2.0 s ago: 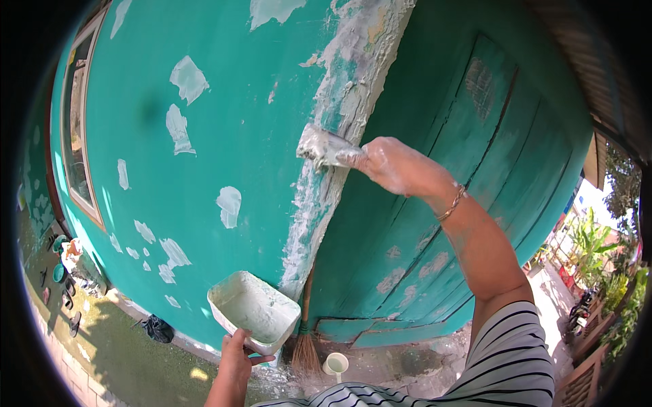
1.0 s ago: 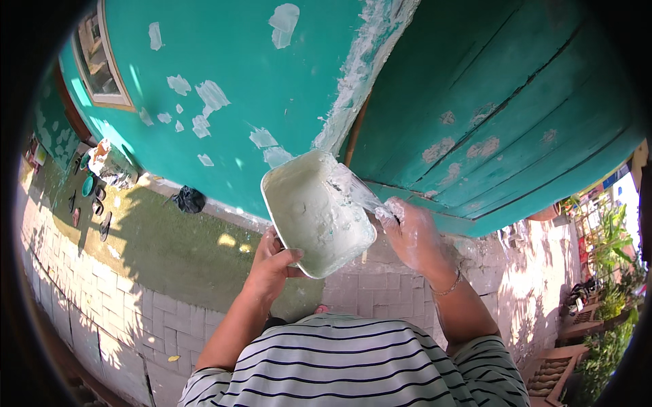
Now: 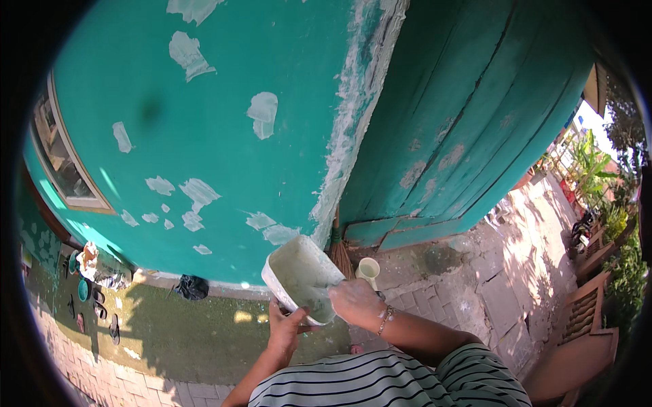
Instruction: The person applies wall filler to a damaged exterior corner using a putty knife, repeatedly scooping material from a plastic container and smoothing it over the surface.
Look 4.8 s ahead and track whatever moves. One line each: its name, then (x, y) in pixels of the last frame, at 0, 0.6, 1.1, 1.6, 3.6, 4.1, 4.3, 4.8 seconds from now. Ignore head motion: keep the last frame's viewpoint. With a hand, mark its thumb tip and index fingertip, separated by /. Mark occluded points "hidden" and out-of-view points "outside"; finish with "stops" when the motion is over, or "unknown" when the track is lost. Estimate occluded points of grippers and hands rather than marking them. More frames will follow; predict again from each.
filler-coated putty knife: (324, 295) (388, 153) hidden outside hidden hidden hidden outside
white plastic filler container: (304, 279) (263, 261) (226, 259) (213, 253) (220, 256) (224, 246) (223, 248) (225, 240)
left hand: (307, 308)/(290, 294) (251, 286)/(265, 285) (238, 296)/(245, 291) (221, 288)/(228, 287) (225, 287)/(233, 284) (228, 278)/(234, 275) (229, 280)/(236, 279) (231, 275)/(240, 271)
right hand: (337, 299)/(340, 301) (408, 175)/(388, 164) unknown

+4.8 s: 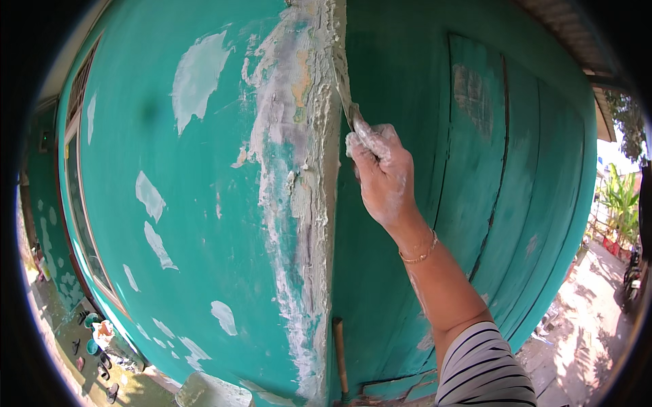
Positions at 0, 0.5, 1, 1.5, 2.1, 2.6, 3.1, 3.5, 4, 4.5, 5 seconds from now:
filler-coated putty knife: (350, 110) outside outside outside (358, 49) (364, 32) (374, 9) (352, 43) (386, 10) (346, 109) (343, 110)
right hand: (355, 135)/(350, 122) (361, 8)/(360, 7) (381, 8)/(380, 5) outside (390, 70)/(396, 63) (380, 56)/(383, 42) (382, 29)/(382, 12) (354, 70)/(354, 51) (395, 22)/(390, 4) (378, 119)/(369, 98) (357, 137)/(362, 98)

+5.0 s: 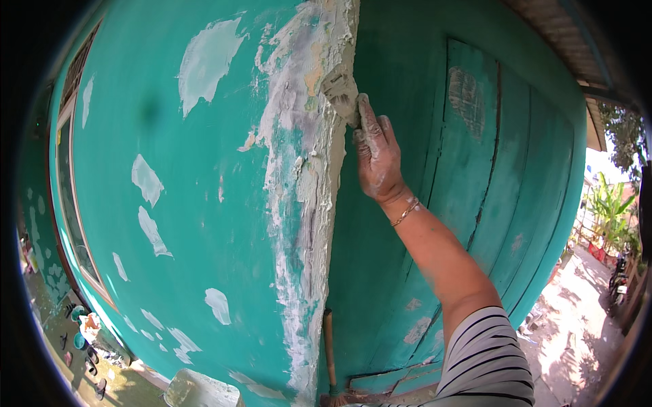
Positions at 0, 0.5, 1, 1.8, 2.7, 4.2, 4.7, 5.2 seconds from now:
filler-coated putty knife: (347, 104) (358, 37) (358, 17) (353, 54) (316, 198) (361, 185) (341, 198) (357, 131)
white plastic filler container: (202, 391) (190, 402) (194, 401) (194, 405) (199, 403) outside (192, 406) (194, 405)
right hand: (358, 131)/(367, 94) (356, 56)/(361, 34) (362, 33)/(352, 36) (354, 76)/(359, 51) (332, 212)/(332, 181) (365, 212)/(356, 195) (343, 221)/(336, 213) (362, 147)/(353, 156)

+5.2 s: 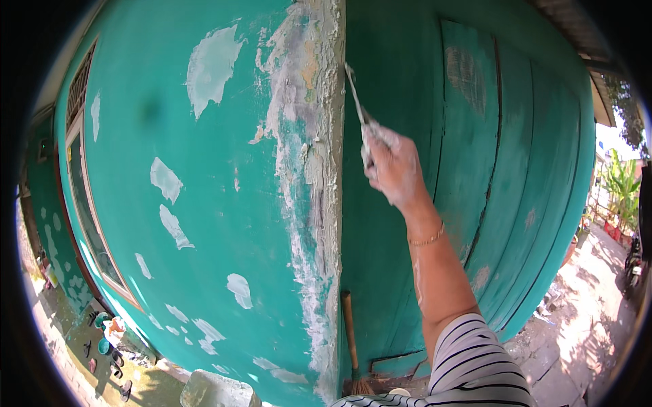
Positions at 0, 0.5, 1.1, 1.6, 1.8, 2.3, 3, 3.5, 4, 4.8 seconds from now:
filler-coated putty knife: (361, 114) (334, 185) outside (354, 64) (338, 166) outside outside outside outside (357, 109)
white plastic filler container: (219, 392) (212, 391) (216, 381) (214, 385) (211, 384) (216, 384) (215, 377) (209, 379) (210, 372) (211, 381)
left hand: outside outside outside outside outside outside outside outside (214, 401)/(222, 400) outside/(224, 406)
right hand: (366, 128)/(359, 137) (377, 188)/(352, 158) outside (379, 86)/(374, 64) (375, 180)/(350, 151) outside outside outside outside (386, 114)/(367, 87)

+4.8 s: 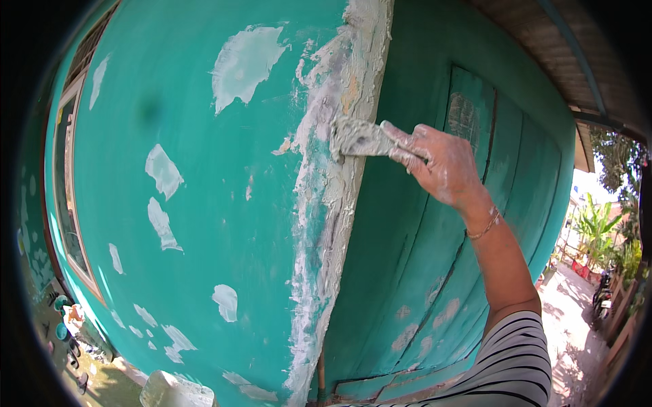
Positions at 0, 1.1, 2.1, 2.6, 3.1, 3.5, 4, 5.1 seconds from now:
filler-coated putty knife: (375, 141) (393, 30) (398, 31) (361, 214) (344, 298) (336, 307) (323, 346) (323, 349)
white plastic filler container: (177, 392) (190, 391) (185, 395) (188, 406) outside (191, 404) (192, 401) outside
right hand: (401, 151)/(389, 123) (405, 48)/(404, 32) (406, 51)/(410, 46) (383, 225)/(377, 197) (364, 303)/(358, 280) (352, 319)/(353, 302) (343, 350)/(345, 340) (336, 366)/(337, 358)

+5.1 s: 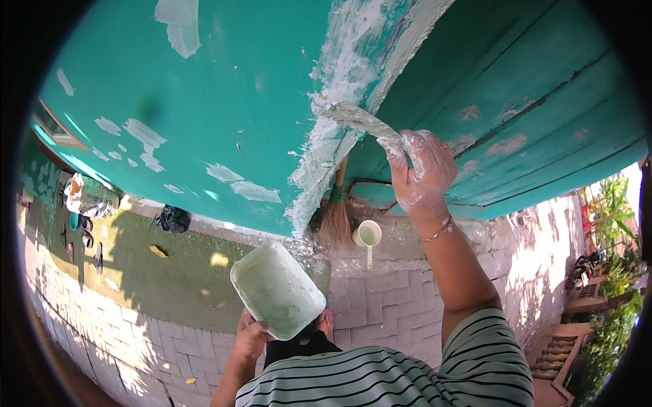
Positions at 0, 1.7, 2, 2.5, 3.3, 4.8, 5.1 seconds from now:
filler-coated putty knife: (369, 123) (350, 160) (329, 191) (326, 209) (316, 219) (304, 297) (293, 284)
white plastic filler container: (277, 290) (253, 320) (257, 320) (256, 315) (266, 309) (278, 287) (273, 285)
left hand: (267, 325)/(267, 299) (245, 349)/(242, 328) (249, 348)/(246, 327) (249, 344)/(248, 322) (260, 334)/(257, 313) (268, 320)/(267, 299) (260, 317)/(261, 295)
right hand: (383, 159)/(389, 145) (350, 189)/(357, 180) (341, 206)/(345, 197) (335, 223)/(336, 213) (324, 227)/(326, 221) (311, 314)/(311, 310) (300, 300)/(304, 299)

